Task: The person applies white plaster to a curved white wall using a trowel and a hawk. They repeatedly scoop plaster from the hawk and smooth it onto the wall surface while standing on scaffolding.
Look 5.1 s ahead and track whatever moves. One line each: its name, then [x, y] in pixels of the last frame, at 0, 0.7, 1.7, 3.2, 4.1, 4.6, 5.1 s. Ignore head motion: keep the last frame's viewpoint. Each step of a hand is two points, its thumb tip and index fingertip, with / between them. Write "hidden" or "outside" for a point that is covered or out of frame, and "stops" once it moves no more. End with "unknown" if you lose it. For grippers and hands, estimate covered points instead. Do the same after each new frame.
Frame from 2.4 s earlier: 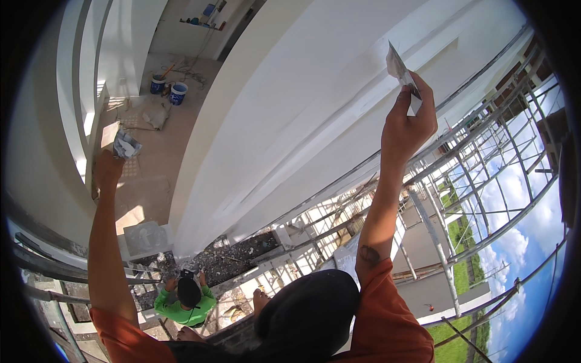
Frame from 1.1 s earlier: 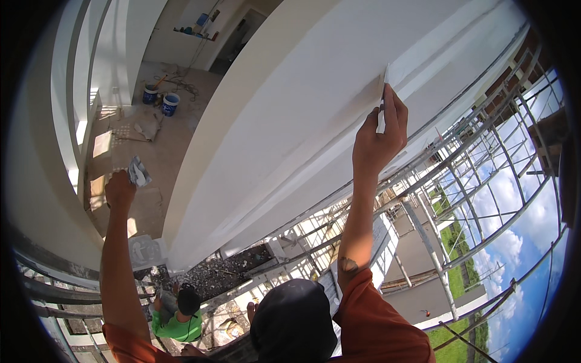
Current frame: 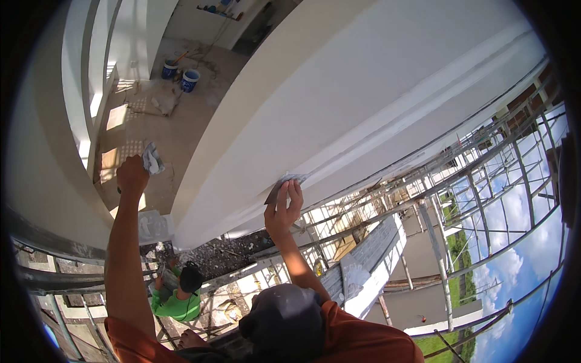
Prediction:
flat rectangular steel scraper: [283, 186] [449, 105] [415, 134] [252, 212] [409, 100] [274, 191] [243, 216]
wide putty knife with black and yellow handle: [152, 160] [156, 155] [151, 159] [145, 168] [159, 159] [151, 170] [170, 145]
left hand: [140, 169]/[137, 166] [145, 164]/[140, 159] [139, 166]/[137, 163] [136, 178]/[131, 172] [149, 169]/[143, 164] [144, 181]/[136, 176] [161, 161]/[154, 166]
right hand: [280, 198]/[286, 181] [445, 128]/[457, 109] [403, 160]/[419, 137] [252, 228]/[250, 212] [400, 127]/[417, 97] [270, 200]/[271, 188] [244, 230]/[241, 214]

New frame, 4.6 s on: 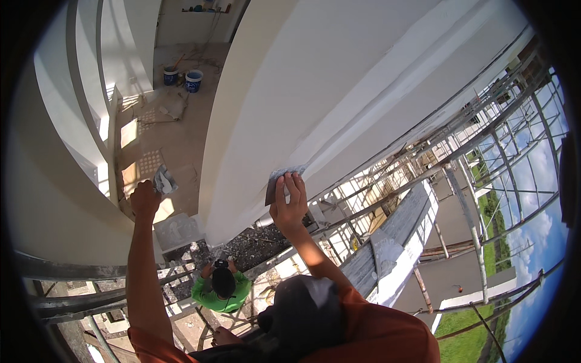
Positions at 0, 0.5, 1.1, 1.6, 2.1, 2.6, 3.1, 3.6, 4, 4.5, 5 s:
flat rectangular steel scraper: [282, 181] [259, 208] [384, 182] [369, 217] [392, 138] [496, 33] [483, 21] [458, 20] [430, 28] [411, 38] [346, 67]
wide putty knife with black and yellow handle: [163, 181] [171, 155] [336, 193] [316, 213] [306, 183] [345, 198] [365, 216] [387, 247] [392, 250] [389, 247] [377, 238]
left hand: [157, 193]/[149, 189] [165, 172]/[161, 178] [303, 212]/[287, 202] [292, 242]/[280, 245] [290, 225]/[284, 229] [324, 241]/[310, 239] [335, 260]/[322, 251] [356, 289]/[338, 273] [362, 292]/[344, 272] [354, 289]/[340, 273] [341, 283]/[324, 273]
right hand: [280, 191]/[279, 178] [262, 223]/[256, 208] [377, 201]/[381, 193] [350, 227]/[380, 220] [404, 161]/[406, 138] [520, 38]/[508, 27] [508, 21]/[501, 24] [484, 16]/[482, 24] [456, 25]/[465, 39] [436, 31]/[452, 51] [364, 57]/[378, 67]

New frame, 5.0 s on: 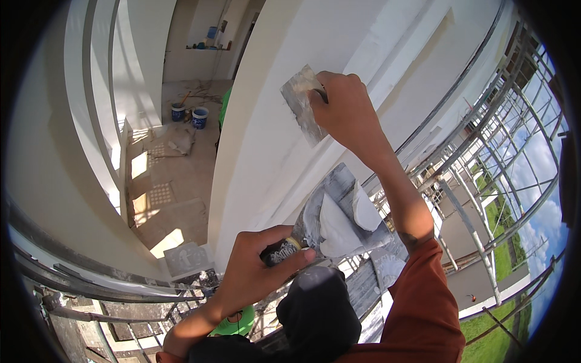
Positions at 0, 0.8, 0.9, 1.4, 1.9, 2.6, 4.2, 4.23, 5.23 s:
flat rectangular steel scraper: [305, 103] [361, 152] [362, 140] [364, 110] [338, 122] [282, 180] hidden hidden [319, 154]
wide putty knife with black and yellow handle: [335, 221] [320, 194] [321, 194] [274, 177] [205, 176] [203, 171] [192, 157] [190, 156] [211, 159]
left hand: [309, 256]/[297, 250] [304, 230]/[304, 234] [304, 233]/[303, 234] [263, 224]/[260, 219] [209, 220]/[218, 207] [202, 215]/[216, 206] [187, 207]/[201, 200] [185, 206]/[199, 200] [201, 198]/[210, 202]
right hand: [316, 94]/[328, 100] [374, 164]/[375, 157] [376, 147]/[376, 142] [380, 100]/[384, 111] [351, 110]/[366, 127] [291, 178]/[299, 190] [269, 188]/[277, 194] [267, 189]/[274, 195] [321, 127]/[337, 145]

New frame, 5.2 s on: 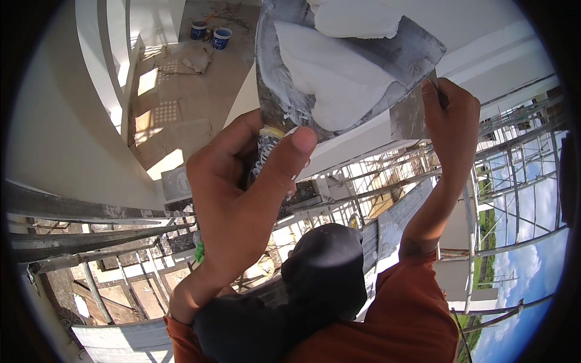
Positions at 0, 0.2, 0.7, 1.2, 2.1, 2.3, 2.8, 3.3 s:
flat rectangular steel scraper: [413, 111] [367, 136] [308, 142] [256, 150] [238, 191] [234, 197] [200, 210] [184, 199]
wide putty knife with black and yellow handle: [331, 68] [330, 65] [291, 71] [231, 166] [213, 190] [208, 189] [192, 185] [214, 156]
left hand: [304, 126]/[298, 132] [298, 127]/[293, 129] [274, 142]/[265, 135] [230, 193]/[238, 197] [222, 215]/[225, 211] [214, 212]/[217, 209] [193, 217]/[192, 207] [173, 208]/[166, 194]
right hand: [427, 84]/[435, 110] [380, 97]/[388, 114] [275, 161]/[278, 164] [271, 157]/[273, 149] [234, 208]/[231, 200] [225, 213]/[222, 211] [224, 202]/[220, 214] [230, 201]/[227, 189]

